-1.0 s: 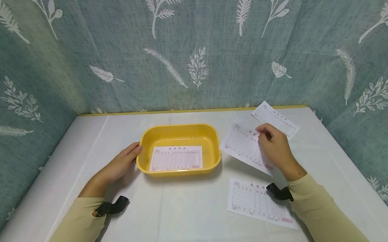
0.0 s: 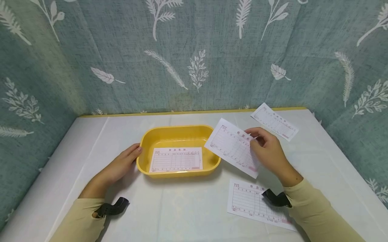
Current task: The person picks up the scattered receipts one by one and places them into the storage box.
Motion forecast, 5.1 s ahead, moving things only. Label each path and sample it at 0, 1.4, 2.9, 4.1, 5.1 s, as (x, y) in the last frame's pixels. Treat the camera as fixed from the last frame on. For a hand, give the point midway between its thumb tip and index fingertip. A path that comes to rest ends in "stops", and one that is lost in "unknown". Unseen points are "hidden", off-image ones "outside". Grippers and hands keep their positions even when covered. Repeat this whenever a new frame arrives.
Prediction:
white paper receipt with red grid: (234, 147) (222, 157) (218, 151) (197, 147) (186, 145)
right hand: (242, 136) (230, 144) (228, 140) (204, 135) (190, 131)

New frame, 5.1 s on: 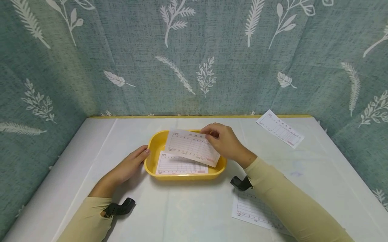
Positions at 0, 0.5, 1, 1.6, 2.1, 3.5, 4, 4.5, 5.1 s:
white paper receipt with red grid: (193, 148) (188, 150) (187, 153) (187, 156) (189, 159) (188, 162) stops
right hand: (197, 135) (191, 138) (190, 142) (190, 145) (190, 147) (190, 151) stops

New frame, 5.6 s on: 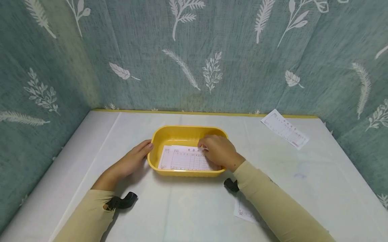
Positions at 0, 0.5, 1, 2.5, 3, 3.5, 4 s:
right hand: (195, 150) (197, 146) (197, 144) (230, 133) (246, 128) (259, 126) (269, 124)

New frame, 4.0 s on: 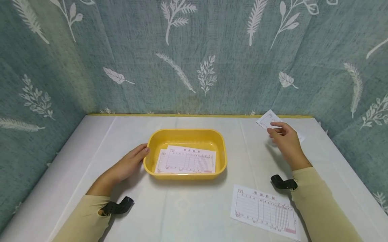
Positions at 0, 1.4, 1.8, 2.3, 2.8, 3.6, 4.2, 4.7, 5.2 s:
right hand: (264, 125) (282, 131) (286, 132) (291, 134) (292, 137) (294, 138) (293, 139) (291, 140) (290, 138)

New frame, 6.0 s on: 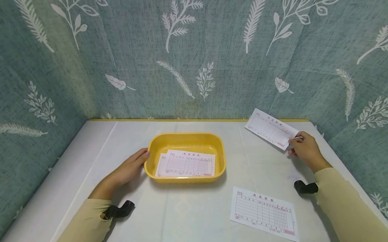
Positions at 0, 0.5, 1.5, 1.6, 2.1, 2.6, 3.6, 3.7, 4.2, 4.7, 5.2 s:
white paper receipt with red grid: (272, 129) (266, 128) (253, 127) (251, 127) (244, 128) (238, 128) (233, 133) (232, 133) (229, 136) (226, 138) (225, 139)
right hand: (284, 139) (279, 139) (269, 137) (267, 137) (260, 137) (254, 137) (249, 140) (249, 141) (247, 142) (244, 143) (243, 145)

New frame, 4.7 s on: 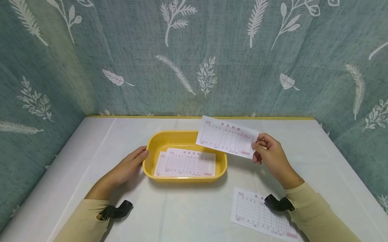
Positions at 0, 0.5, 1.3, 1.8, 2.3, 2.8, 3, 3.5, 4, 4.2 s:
white paper receipt with red grid: (227, 137) (226, 138) (223, 143) (221, 144) (221, 145) (220, 146) (220, 146) (219, 146) stops
right hand: (246, 142) (245, 144) (242, 146) (241, 148) (240, 148) (239, 149) stops

